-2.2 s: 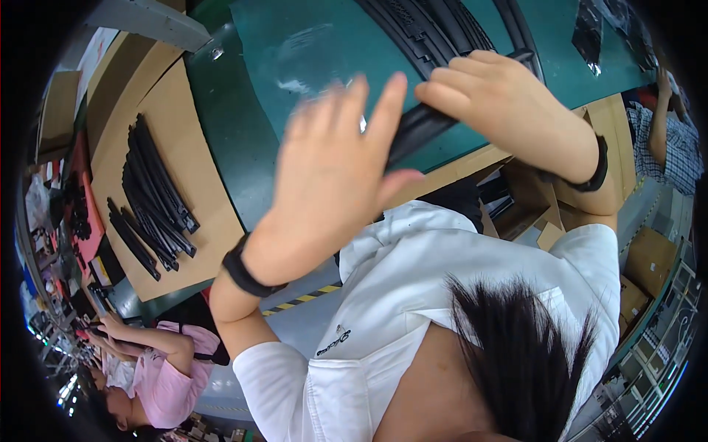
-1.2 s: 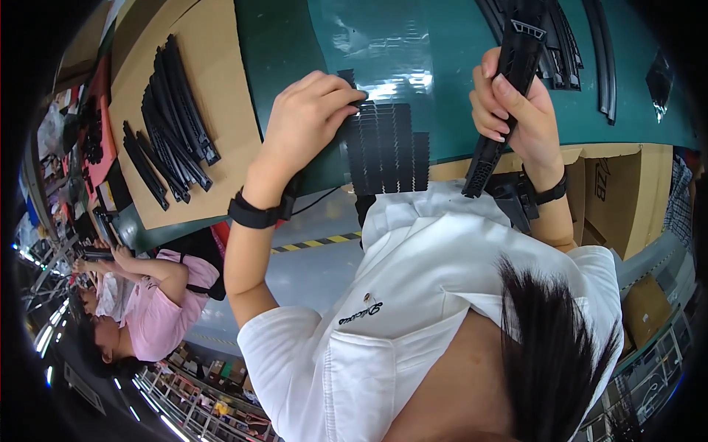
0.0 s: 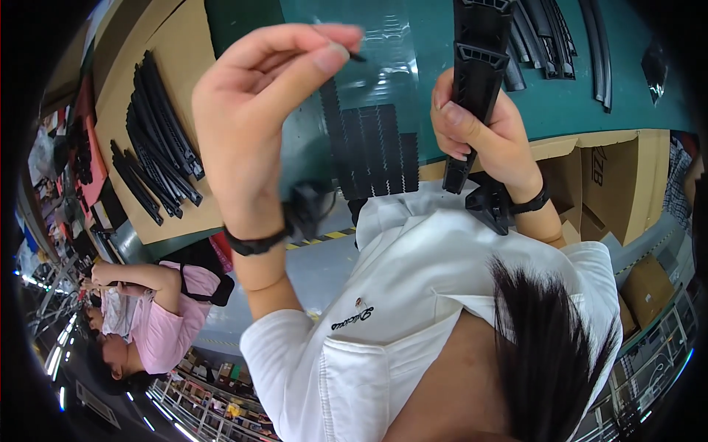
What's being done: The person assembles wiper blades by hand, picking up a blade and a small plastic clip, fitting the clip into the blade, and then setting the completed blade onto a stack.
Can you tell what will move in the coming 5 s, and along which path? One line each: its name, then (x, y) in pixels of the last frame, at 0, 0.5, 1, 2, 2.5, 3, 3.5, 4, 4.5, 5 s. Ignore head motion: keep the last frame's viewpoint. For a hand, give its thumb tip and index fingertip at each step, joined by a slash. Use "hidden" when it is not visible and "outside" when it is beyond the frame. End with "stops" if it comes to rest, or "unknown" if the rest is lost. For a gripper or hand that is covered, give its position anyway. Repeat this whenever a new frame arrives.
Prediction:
long black plastic wiper blade: (477, 83) (471, 107) (489, 120) (489, 133) (478, 125) (481, 125) (471, 138) (458, 116) (482, 103) (488, 105)
small black adhesive strip: (356, 56) (436, 17) (469, 36) (466, 51) (450, 37) hidden hidden hidden hidden hidden
left hand: (336, 53)/(349, 49) (441, 58)/(442, 52) (456, 60)/(445, 62) (465, 77)/(440, 81) (436, 54)/(412, 48) (452, 49)/(472, 38) (453, 60)/(486, 44) (347, 64)/(374, 44) (343, 112)/(351, 107) (355, 107)/(351, 105)
right hand: (446, 109)/(437, 102) (422, 146)/(413, 104) (422, 158)/(423, 111) (419, 159)/(429, 116) (421, 155)/(426, 112) (442, 169)/(415, 118) (431, 180)/(408, 118) (431, 152)/(428, 143) (453, 134)/(450, 128) (457, 131)/(454, 125)

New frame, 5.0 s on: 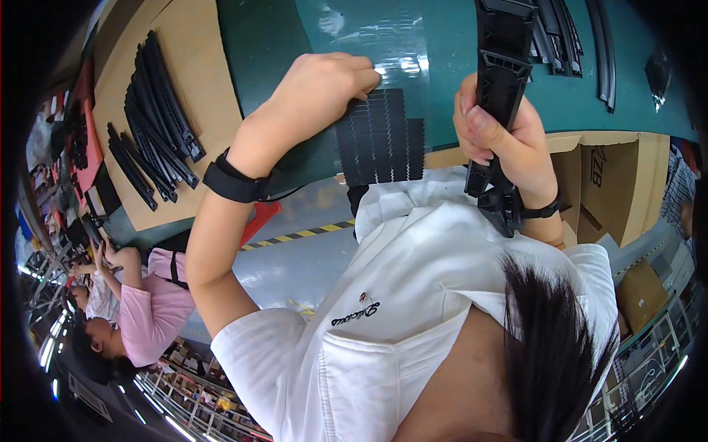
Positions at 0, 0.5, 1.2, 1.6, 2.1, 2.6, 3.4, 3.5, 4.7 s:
long black plastic wiper blade: (500, 88) (494, 89) (527, 84) (535, 88) (537, 94) (538, 95) (525, 89) (526, 88) (269, 100)
small black adhesive strip: (361, 97) (348, 78) (535, 88) (550, 64) (551, 68) (549, 68) hidden hidden hidden
left hand: (362, 90)/(358, 88) (345, 71)/(345, 67) (480, 74)/(484, 52) (486, 58)/(495, 54) (487, 33)/(500, 44) (484, 53)/(495, 50) (537, 74)/(535, 51) (537, 71)/(533, 47) (191, 148)/(196, 108)
right hand: (470, 112)/(465, 108) (463, 114)/(461, 112) (471, 111)/(464, 77) (469, 121)/(457, 61) (469, 127)/(456, 65) (465, 123)/(463, 56) (484, 127)/(467, 85) (484, 128)/(467, 88) (505, 54)/(494, 13)

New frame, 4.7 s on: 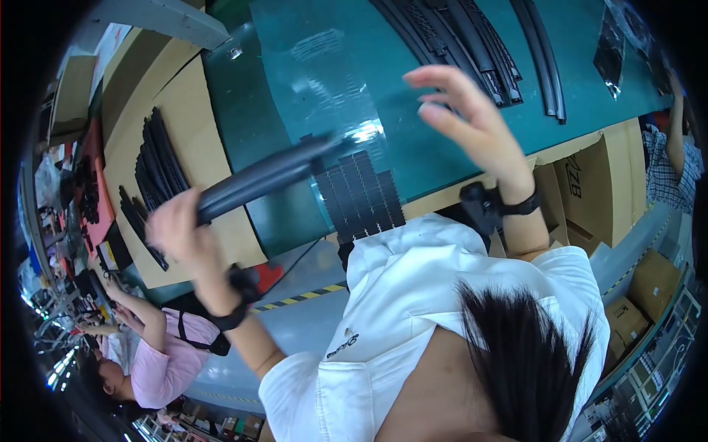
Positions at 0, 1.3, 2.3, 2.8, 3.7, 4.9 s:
bunch of black wiper blades: hidden (468, 49) (388, 147) (311, 137) (414, 101) (323, 153)
long black plastic wiper blade: hidden hidden (464, 45) (479, 32) (506, 133) hidden
left hand: (198, 221)/(199, 188) (357, 118)/(390, 64) (413, 167)/(406, 155) (357, 152)/(339, 137) (430, 147)/(415, 99) (347, 118)/(348, 113)
right hand: (428, 111)/(414, 76) (494, 82)/(491, 57) (420, 107)/(408, 67) (491, 48)/(496, 24) (621, 120)/(569, 68) (605, 101)/(601, 85)

